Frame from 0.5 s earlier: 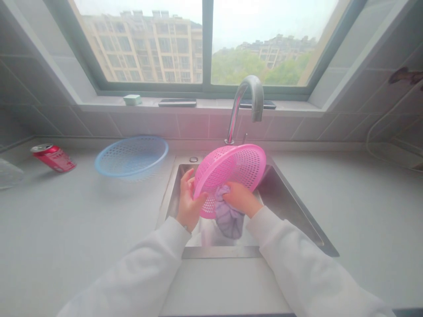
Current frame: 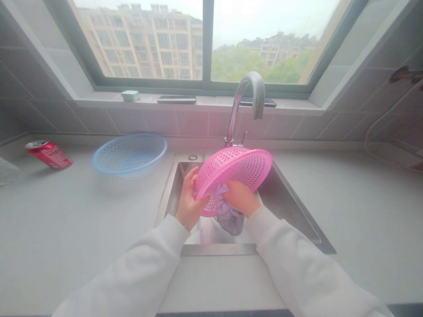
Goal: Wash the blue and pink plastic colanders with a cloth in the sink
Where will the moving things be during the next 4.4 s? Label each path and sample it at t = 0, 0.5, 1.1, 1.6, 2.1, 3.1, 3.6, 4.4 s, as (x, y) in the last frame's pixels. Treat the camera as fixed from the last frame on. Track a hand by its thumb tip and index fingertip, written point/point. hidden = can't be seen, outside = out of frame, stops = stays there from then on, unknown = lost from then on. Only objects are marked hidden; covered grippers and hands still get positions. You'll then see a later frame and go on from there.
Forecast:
pink plastic colander: (233, 177) (238, 176) (244, 183) (249, 188) (234, 175) (244, 189) (240, 180) (249, 177)
lavender checked cloth: (229, 214) (214, 216) (214, 216) (230, 209) (219, 215) (225, 212) (221, 219) (219, 212)
left hand: (212, 192)/(199, 168) (210, 191)/(201, 169) (221, 195)/(213, 174) (224, 210)/(216, 173) (209, 188)/(202, 166) (221, 210)/(212, 174) (215, 194)/(205, 167) (220, 210)/(204, 167)
right hand: (228, 193)/(224, 190) (218, 198)/(213, 195) (217, 190)/(212, 180) (228, 180)/(221, 183) (218, 198)/(215, 196) (226, 182)/(223, 184) (218, 202)/(211, 196) (218, 184)/(212, 181)

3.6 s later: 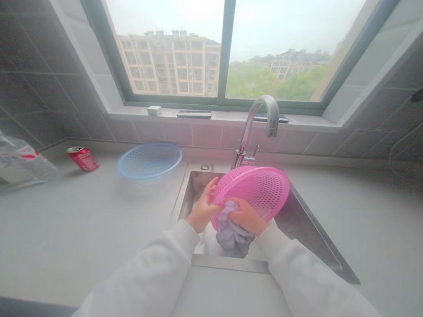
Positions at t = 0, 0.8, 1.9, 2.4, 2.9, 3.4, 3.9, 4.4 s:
pink plastic colander: (251, 194) (261, 191) (242, 191) (241, 192) (241, 192) (243, 207) (253, 198) (247, 195)
left hand: (227, 206)/(217, 178) (232, 223)/(216, 178) (220, 204)/(212, 179) (218, 201)/(210, 179) (218, 197)/(211, 180) (232, 217)/(223, 186) (229, 213)/(224, 185) (229, 207)/(221, 183)
right hand: (229, 214)/(222, 207) (230, 196)/(224, 192) (234, 211)/(229, 211) (234, 209)/(230, 210) (229, 212)/(225, 213) (222, 213)/(218, 205) (227, 203)/(220, 200) (221, 212)/(216, 209)

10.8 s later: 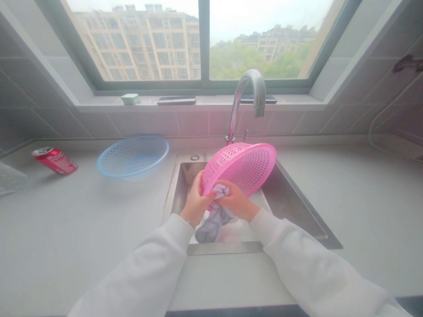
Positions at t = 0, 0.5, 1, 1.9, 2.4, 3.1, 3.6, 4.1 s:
pink plastic colander: (239, 172) (243, 176) (241, 182) (231, 175) (226, 173) (230, 169) (241, 184) (231, 184)
lavender checked cloth: (214, 218) (222, 211) (230, 204) (212, 191) (209, 190) (211, 192) (221, 199) (236, 191)
left hand: (220, 192)/(211, 171) (228, 203)/(215, 172) (223, 206)/(210, 171) (209, 184)/(207, 171) (203, 182)/(199, 169) (200, 182)/(199, 173) (199, 176)/(202, 168) (228, 203)/(214, 169)

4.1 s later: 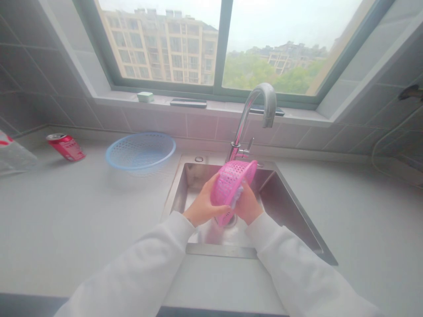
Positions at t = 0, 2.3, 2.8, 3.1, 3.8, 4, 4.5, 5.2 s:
pink plastic colander: (233, 188) (229, 192) (229, 186) (228, 186) (227, 188) (224, 189) (225, 189) (227, 201)
lavender checked cloth: (237, 195) hidden (221, 208) (215, 204) (216, 210) (225, 211) (213, 210) (224, 199)
left hand: (228, 206)/(218, 172) (230, 209)/(214, 174) (215, 189)/(204, 169) (208, 183)/(199, 168) (209, 185)/(197, 167) (206, 182)/(192, 166) (204, 180)/(191, 167) (217, 189)/(216, 176)

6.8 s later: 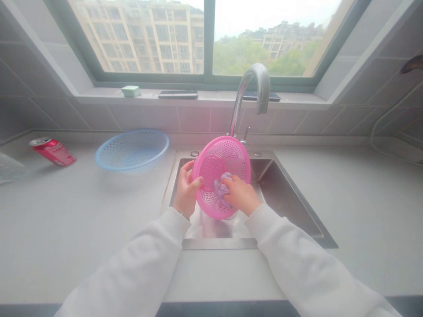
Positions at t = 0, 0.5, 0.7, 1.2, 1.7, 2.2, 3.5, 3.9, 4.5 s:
pink plastic colander: (221, 176) (218, 178) (221, 177) (223, 178) (221, 182) (220, 192) (230, 175) (230, 176) (228, 178)
lavender checked cloth: (223, 186) (217, 198) (211, 198) (227, 188) (220, 202) (213, 215) (226, 189) (226, 191) (226, 196)
left hand: (203, 176)/(194, 163) (202, 176)/(192, 164) (203, 177)/(193, 164) (205, 177)/(196, 165) (206, 179)/(193, 162) (202, 178)/(203, 166) (218, 194)/(206, 163) (214, 187)/(204, 162) (212, 186)/(204, 162)
right hand: (226, 196)/(219, 188) (224, 198)/(215, 191) (219, 200)/(209, 192) (225, 193)/(221, 194) (222, 202)/(216, 205) (207, 195)/(203, 190) (220, 190)/(215, 178) (230, 194)/(221, 187) (230, 198)/(220, 191)

